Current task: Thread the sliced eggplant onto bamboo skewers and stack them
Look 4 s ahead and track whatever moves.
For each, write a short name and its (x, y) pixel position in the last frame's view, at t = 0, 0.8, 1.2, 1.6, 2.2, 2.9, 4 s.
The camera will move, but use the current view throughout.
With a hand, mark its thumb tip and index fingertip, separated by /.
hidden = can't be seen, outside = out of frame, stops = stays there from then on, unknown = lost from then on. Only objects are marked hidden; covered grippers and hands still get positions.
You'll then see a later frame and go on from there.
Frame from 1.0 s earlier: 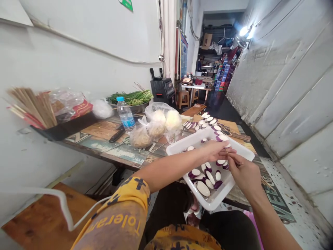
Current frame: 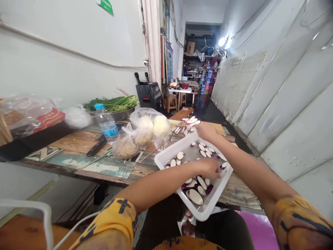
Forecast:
skewer loaded with eggplant slices: (193, 122) (200, 124) stops
bamboo skewer: hidden hidden hidden hidden (240, 172) (250, 129) (236, 194)
oval eggplant slice: hidden hidden hidden hidden hidden (207, 165) (210, 145)
left hand: (219, 180)/(216, 181) (204, 181)/(207, 180) (212, 164)/(213, 161) (207, 161)/(207, 160) (207, 162)/(209, 161) (212, 168)/(211, 163) (209, 143)/(209, 142)
right hand: (199, 129)/(198, 131) (236, 155)/(236, 157) (227, 161)/(232, 161) (239, 171)/(244, 176) (236, 164)/(238, 166) (249, 148)/(245, 145) (241, 205)/(231, 188)

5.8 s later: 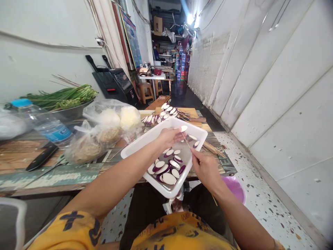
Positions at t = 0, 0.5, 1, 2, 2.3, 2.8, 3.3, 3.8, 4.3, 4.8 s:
bamboo skewer: (199, 165) (199, 166) (195, 145) (194, 139) (195, 141) (194, 143) (192, 146) (193, 149) stops
oval eggplant slice: (183, 129) (184, 130) (189, 131) (193, 133) (195, 135) (195, 137) (194, 141) (194, 145) stops
oval eggplant slice: hidden hidden hidden hidden (175, 136) (180, 134) (178, 128) (176, 126) stops
left hand: (183, 129)/(182, 128) (184, 130)/(183, 130) (187, 130)/(186, 131) (172, 148)/(169, 145) (181, 136)/(180, 137) (181, 135)/(184, 129) (179, 129)/(177, 125) (178, 127)/(178, 125) (175, 126)/(175, 122) (174, 123)/(174, 122)
right hand: (194, 156)/(189, 151) (193, 154)/(188, 150) (191, 142)/(190, 143) (194, 140)/(191, 143) (196, 142)/(192, 144) (195, 144)/(192, 146) (195, 149)/(191, 149) (197, 153)/(191, 152) stops

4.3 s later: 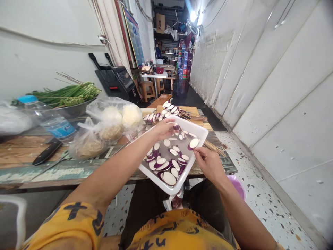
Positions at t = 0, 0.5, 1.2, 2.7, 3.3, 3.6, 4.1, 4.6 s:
bamboo skewer: (193, 149) (192, 149) (190, 150) (191, 150) (192, 149) (194, 141) stops
oval eggplant slice: (194, 144) (193, 145) (192, 145) (193, 145) (193, 144) (195, 137) stops
oval eggplant slice: (175, 125) (175, 124) (175, 120) (179, 122) (182, 125) (190, 128) (188, 128) (188, 130)
left hand: (176, 124)/(176, 121) (175, 121)/(175, 120) (173, 120)/(173, 119) (177, 123)/(177, 123) (180, 125)/(181, 125) (188, 130)/(188, 130) (187, 128)/(186, 129) (184, 128)/(185, 131)
right hand: (196, 152)/(191, 151) (196, 153)/(191, 152) (194, 154)/(190, 154) (195, 154)/(190, 154) (195, 153)/(191, 155) (195, 145)/(193, 148) stops

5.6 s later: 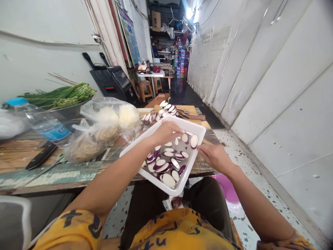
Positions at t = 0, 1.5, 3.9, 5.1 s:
bamboo skewer: (196, 146) (197, 142) (202, 138) (199, 142)
oval eggplant slice: (194, 141) (195, 139) (202, 132) (200, 138)
oval eggplant slice: (185, 138) (189, 134) (196, 127) (193, 130)
right hand: (199, 150)/(196, 149) (201, 147)/(201, 147) (206, 143)/(204, 142) (203, 147)/(200, 145)

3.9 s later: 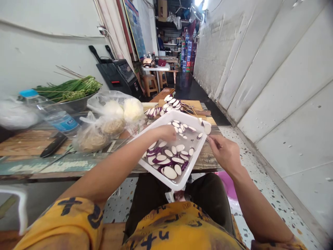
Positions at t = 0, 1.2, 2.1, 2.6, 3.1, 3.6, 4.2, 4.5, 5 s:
bamboo skewer: (207, 134) (204, 138) (195, 149) stops
oval eggplant slice: (207, 128) (205, 134) (197, 144) stops
oval eggplant slice: (201, 122) (197, 125) (189, 136) stops
left hand: (177, 141)/(175, 141) (180, 148)/(185, 139) (179, 121)/(176, 121) (176, 121)/(176, 119) (176, 121)/(177, 120) (177, 121)/(178, 119) (178, 121)/(179, 121) stops
right hand: (211, 140)/(208, 138) (207, 143)/(205, 141) (198, 151)/(197, 156) stops

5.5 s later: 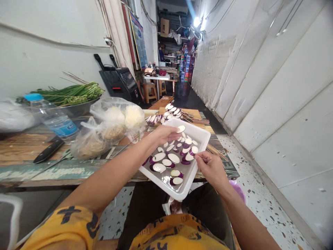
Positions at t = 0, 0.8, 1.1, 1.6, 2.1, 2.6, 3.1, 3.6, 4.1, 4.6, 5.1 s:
bamboo skewer: (194, 153) (191, 150) (193, 150) (201, 144) (200, 152) (194, 157) stops
oval eggplant slice: (194, 150) (192, 145) (193, 146) (202, 139) (201, 147) (195, 153) stops
oval eggplant slice: (188, 142) (186, 137) (186, 137) (196, 130) (195, 138) (188, 145) stops
oval eggplant slice: (181, 129) (183, 128) (183, 130) (194, 125) (192, 132) (184, 140) stops
oval eggplant slice: hidden hidden hidden hidden (178, 138) (179, 128) stops
left hand: (180, 130)/(179, 129) (181, 126)/(182, 129) (183, 128)/(182, 132) (185, 129)/(182, 136) (183, 142)/(182, 142) (175, 127)/(176, 128) (176, 127)/(178, 127) stops
right hand: (196, 156)/(194, 162) (195, 152)/(192, 157) (195, 153)/(194, 159) (203, 147)/(200, 151) (204, 155)/(201, 158) (198, 161)/(195, 165) stops

